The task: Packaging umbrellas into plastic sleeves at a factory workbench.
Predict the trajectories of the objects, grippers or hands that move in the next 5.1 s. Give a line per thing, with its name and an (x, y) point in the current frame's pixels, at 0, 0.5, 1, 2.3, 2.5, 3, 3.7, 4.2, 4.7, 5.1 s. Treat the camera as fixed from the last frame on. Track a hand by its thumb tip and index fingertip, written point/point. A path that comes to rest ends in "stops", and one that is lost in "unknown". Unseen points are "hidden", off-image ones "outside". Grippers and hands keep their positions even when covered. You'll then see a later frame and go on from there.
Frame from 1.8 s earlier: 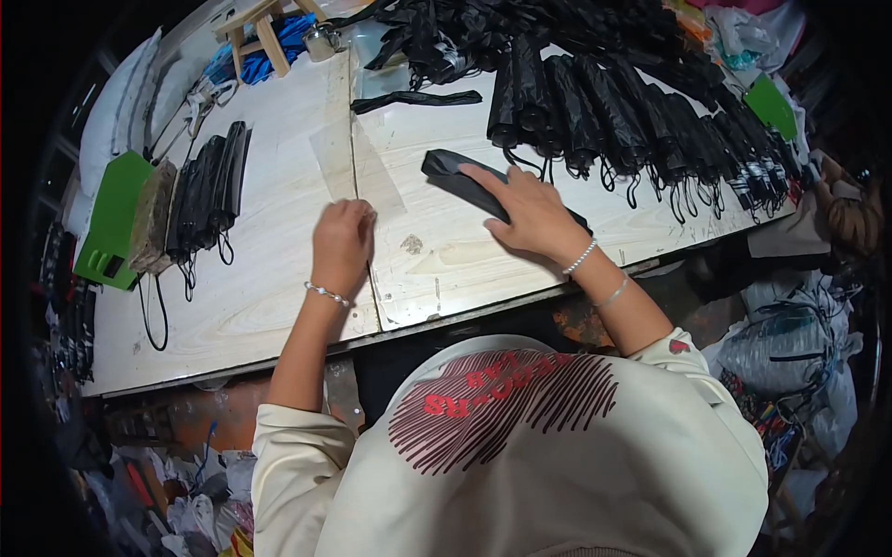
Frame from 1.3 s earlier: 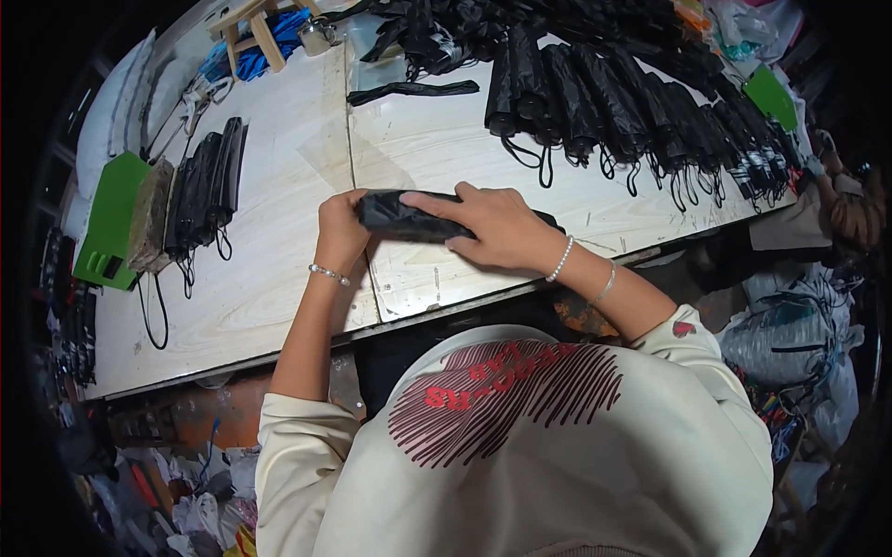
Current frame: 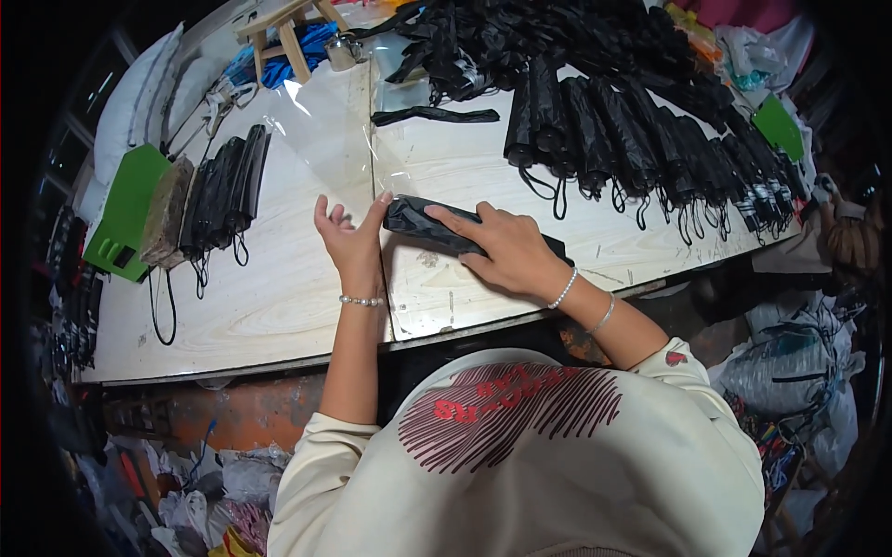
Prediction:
black folded umbrella: (471, 233) (437, 244) (419, 225) (405, 226) (374, 229) (387, 210) (387, 232) (391, 220) (401, 171) (488, 133)
clear plastic sleeve: (328, 136) (295, 126) (269, 134) (269, 131) (263, 163) (330, 189) (323, 213) (343, 206) (394, 148) (488, 118)
left hand: (360, 198)/(342, 193) (346, 208)/(368, 163) (305, 190)/(348, 148) (357, 187)/(368, 159) (301, 181)/(327, 153) (372, 188)/(383, 184) (247, 176)/(267, 172) (315, 165)/(327, 163) (407, 187)/(422, 194) (460, 249)/(476, 244)
right hand: (473, 250)/(433, 207) (447, 274)/(428, 178) (450, 278)/(424, 170) (450, 265)/(449, 162) (485, 290)/(438, 276) (463, 248)/(454, 184) (460, 283)/(445, 240) (452, 268)/(432, 239) (458, 179)/(446, 138) (502, 107)/(501, 74)

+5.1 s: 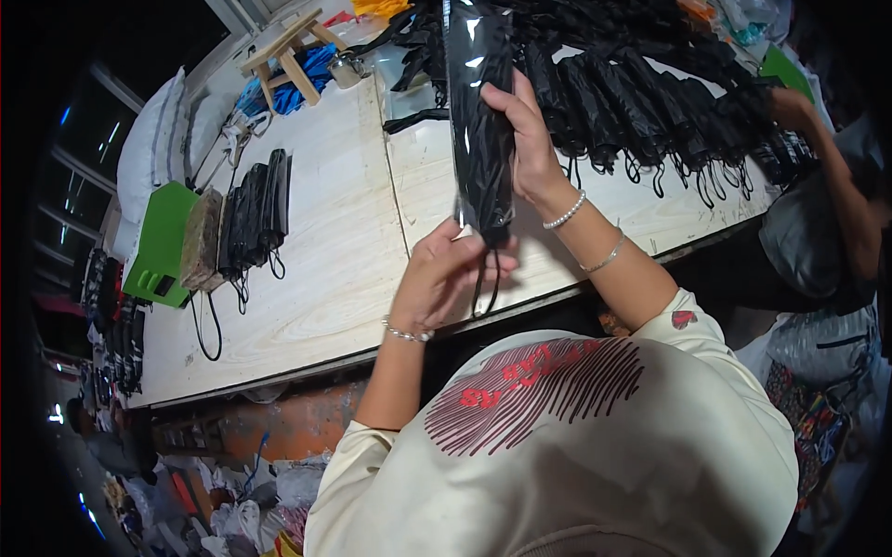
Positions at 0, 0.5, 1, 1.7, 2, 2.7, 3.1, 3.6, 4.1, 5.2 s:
black folded umbrella: (484, 125) (371, 216) (368, 224) (371, 199) (420, 192) (390, 187) (391, 193) (409, 193) (424, 186) (457, 224)
clear plastic sleeve: (481, 111) (360, 211) (345, 219) (365, 193) (423, 184) (395, 187) (399, 207) (422, 222) (435, 214) (461, 242)
left hand: (474, 237)/(492, 232) (305, 165)/(331, 152) (276, 179)/(285, 178) (368, 189)/(392, 186) (388, 186)/(433, 183) (321, 185)/(307, 152) (417, 203)/(385, 154) (442, 207)/(402, 169) (461, 200)/(409, 152) (498, 231)/(463, 173)
right hand: (490, 99)/(486, 69) (437, 224)/(429, 174) (447, 254)/(426, 199) (435, 208)/(434, 191) (458, 171)/(453, 144) (446, 204)/(411, 123) (413, 234)/(410, 143) (439, 211)/(422, 182) (455, 194)/(464, 183) (458, 161)/(420, 94)

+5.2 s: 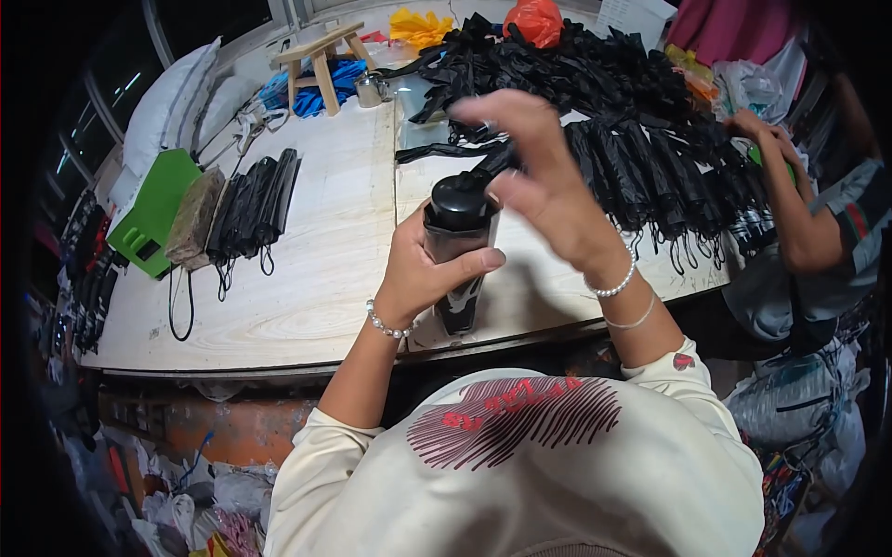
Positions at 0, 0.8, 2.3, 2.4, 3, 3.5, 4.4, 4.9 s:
black folded umbrella: (459, 251) (460, 265) (300, 181) stops
clear plastic sleeve: (459, 267) (471, 268) (301, 176) stops
black fabric umbrella cover: (443, 150) (443, 150) (444, 157) (444, 160) (375, 190) (332, 77) hidden hidden
clear plastic sleeve: hidden hidden hidden hidden hidden hidden (422, 177) (432, 195)
left hand: (495, 262)/(473, 206) (406, 240)/(440, 190) (402, 177)/(401, 161) (403, 182)/(402, 169) (361, 232)/(364, 233) (337, 106)/(341, 108) (425, 249)/(410, 230) (413, 244)/(411, 237)
right hand: (482, 192)/(462, 129) (497, 277)/(485, 245) (449, 316)/(433, 295) (448, 316)/(433, 295) (495, 205)/(486, 173) (483, 248)/(471, 229) (482, 248)/(473, 224) (447, 229)/(438, 216)

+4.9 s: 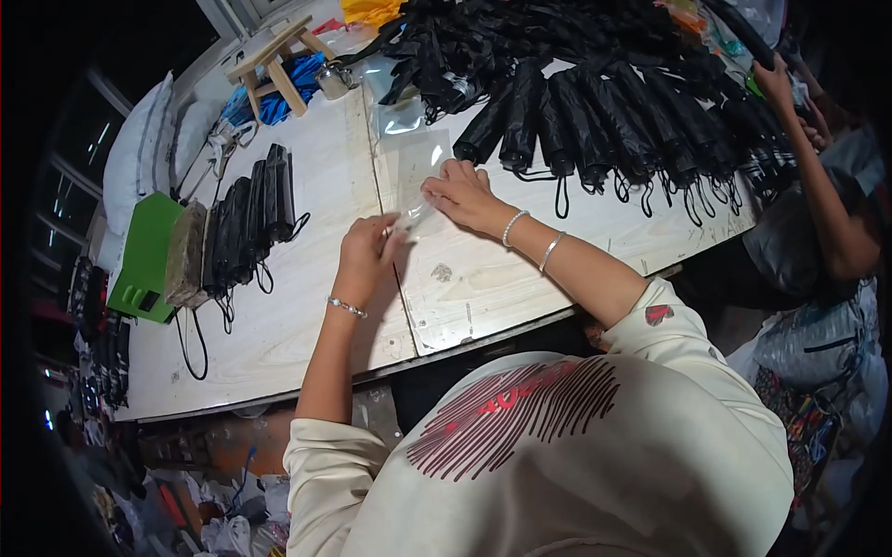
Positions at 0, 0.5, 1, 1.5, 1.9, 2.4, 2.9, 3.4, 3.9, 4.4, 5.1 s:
black folded umbrella: (523, 117) (523, 117) (530, 101) (532, 172) (489, 250) (477, 257) (471, 260) (453, 255) (496, 317) (504, 320) (533, 240)
clear plastic sleeve: (415, 181) (388, 178) (370, 185) (356, 193) (358, 193) (355, 184) (309, 193) (301, 197) (295, 205) (304, 193) (353, 185)
clear plastic sleeve: hidden (413, 167) (420, 174) (405, 184) stops
left hand: (406, 236)/(402, 227) (416, 222)/(414, 220) (416, 223)/(413, 219) (394, 223)/(392, 220) (404, 231)/(406, 229) (395, 218)/(402, 222) (379, 214)/(359, 211) (379, 199)/(386, 195) (499, 298)/(511, 295) (343, 195)/(335, 196) (397, 202)/(401, 195)
right hand: (441, 209)/(429, 197) (421, 211)/(427, 212) (495, 140)/(505, 127) (575, 217)/(573, 206) (553, 292)/(550, 289) (544, 306)/(534, 305) (535, 308)/(528, 306) (525, 310)/(524, 309) (498, 253)/(485, 166) (519, 295)/(446, 251) (548, 288)/(505, 257)

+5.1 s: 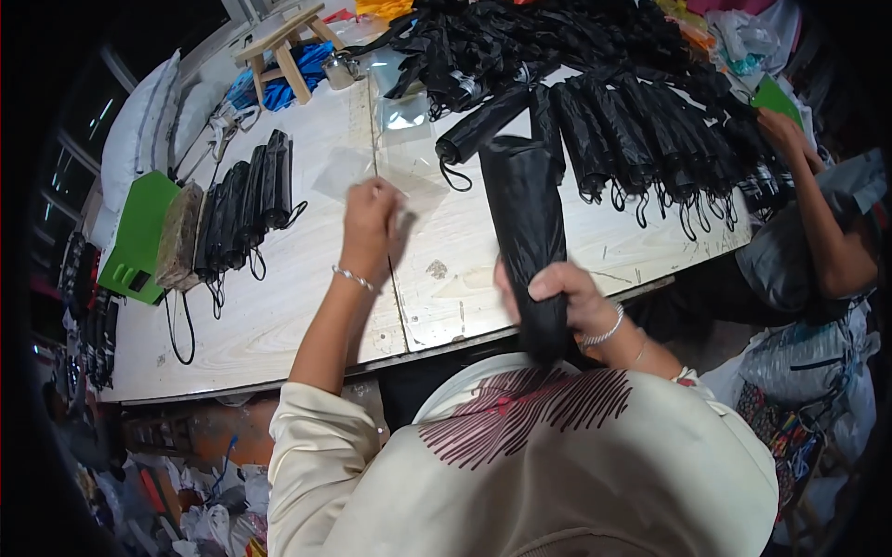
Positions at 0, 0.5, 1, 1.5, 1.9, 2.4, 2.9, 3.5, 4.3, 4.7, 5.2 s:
black folded umbrella: (530, 244) (504, 274) (474, 280) (469, 273) (471, 268) (472, 261) (474, 249) (481, 242) (481, 244) (471, 233) (383, 191)
clear plastic sleeve: (351, 178) (352, 200) (364, 195) (365, 196) (367, 192) (393, 186) (394, 183) (349, 177) (340, 179) (322, 196) (286, 178)
left hand: (393, 199)/(397, 192) (397, 247)/(403, 236) (399, 243)/(394, 245) (407, 248)/(398, 251) (409, 245)/(400, 249) (393, 229)/(392, 234) (390, 239)/(395, 238) (395, 224)/(396, 231) (395, 222)/(387, 203) (400, 227)/(404, 210) (403, 183)/(323, 117)
right hand: (540, 292)/(499, 259) (514, 287)/(505, 259) (481, 295)/(446, 258) (474, 286)/(434, 244) (475, 285)/(436, 241) (474, 278)/(445, 247) (479, 272)/(459, 241) (482, 256)/(474, 226) (484, 261)/(475, 224) (476, 258)/(472, 217) (414, 248)/(421, 151)

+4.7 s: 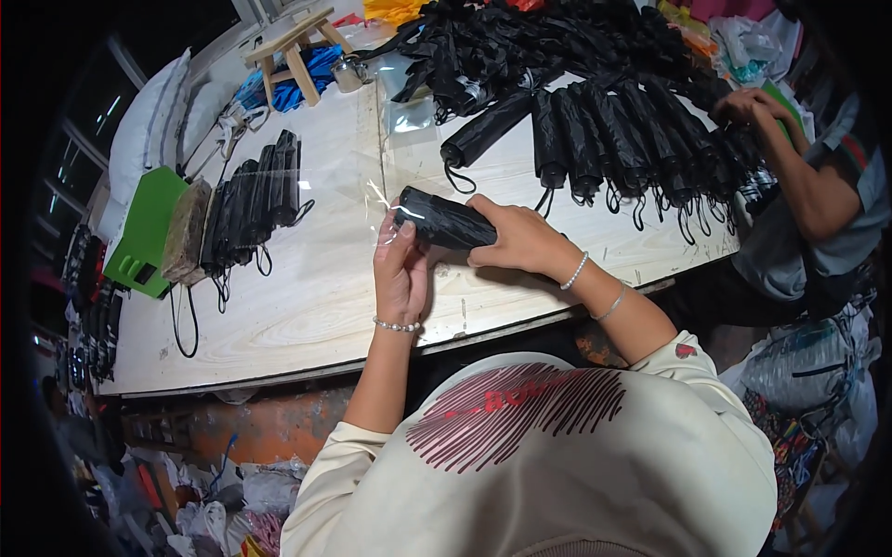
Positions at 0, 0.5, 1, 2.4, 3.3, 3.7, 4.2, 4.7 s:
black folded umbrella: (474, 228) (392, 184) (461, 188) (211, 207) stops
clear plastic sleeve: (334, 188) (304, 167) (452, 188) (209, 202) stops
black folded umbrella: (486, 130) (486, 130) hidden (488, 123) (447, 201) (526, 215) stops
left hand: (406, 223)/(411, 207) (412, 177)/(338, 115) (477, 267)/(452, 218) (480, 161)/(467, 158) (491, 218)/(430, 124) (429, 218)/(415, 202) (413, 220)/(415, 220) (399, 219)/(396, 218)
right hand: (478, 255)/(476, 216) (419, 242)/(429, 151) (495, 271)/(508, 195) (514, 297)/(499, 254) (466, 243)/(456, 187) (515, 231)/(509, 191) (439, 206)/(429, 188) (412, 216)/(424, 214)

